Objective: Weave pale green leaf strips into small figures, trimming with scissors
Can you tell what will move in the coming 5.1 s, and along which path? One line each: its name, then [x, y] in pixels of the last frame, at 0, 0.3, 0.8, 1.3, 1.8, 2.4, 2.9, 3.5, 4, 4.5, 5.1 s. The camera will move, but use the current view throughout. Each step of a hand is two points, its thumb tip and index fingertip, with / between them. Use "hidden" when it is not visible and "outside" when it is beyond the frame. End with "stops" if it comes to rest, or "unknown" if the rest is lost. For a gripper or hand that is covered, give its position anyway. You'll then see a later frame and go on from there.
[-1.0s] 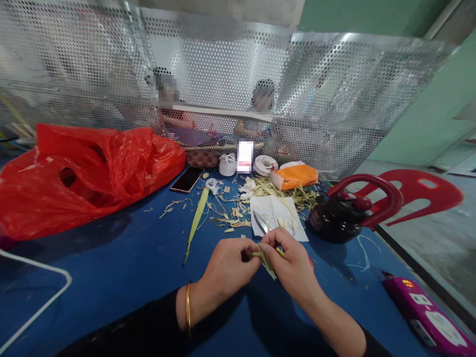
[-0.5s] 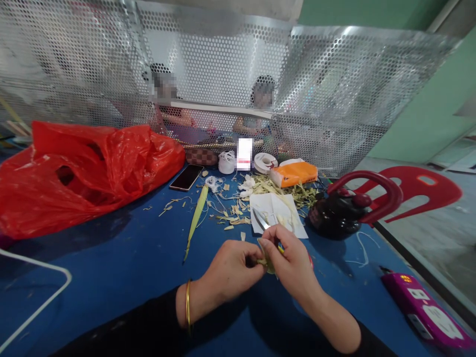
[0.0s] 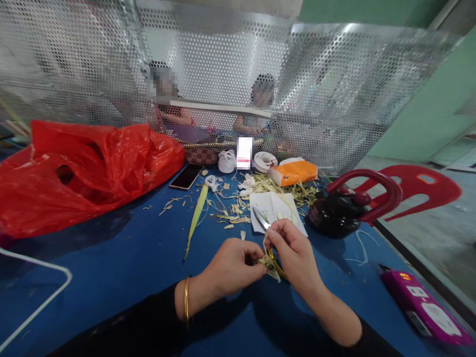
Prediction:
pale green leaf strip being woven: [268, 261] [269, 262] [270, 270] [274, 271] [275, 277] [262, 255] [256, 211] [244, 171] [245, 176] [248, 172] [241, 174]
left hand: [263, 270]/[264, 275] [265, 270]/[266, 275] [267, 279]/[266, 286] [278, 278]/[273, 286] [286, 289]/[280, 296] [269, 251]/[259, 259] [254, 204]/[249, 211] [247, 162]/[246, 169] [250, 166]/[247, 173] [256, 167]/[255, 175] [249, 159]/[247, 163]
right hand: [269, 229]/[270, 238] [271, 226]/[273, 235] [265, 229]/[268, 235] [268, 226]/[270, 233] [264, 227]/[264, 232] [259, 232]/[264, 244] [295, 215]/[292, 214] [245, 184]/[245, 184] [238, 188]/[241, 192] [247, 186]/[243, 196] [238, 195]/[237, 206]

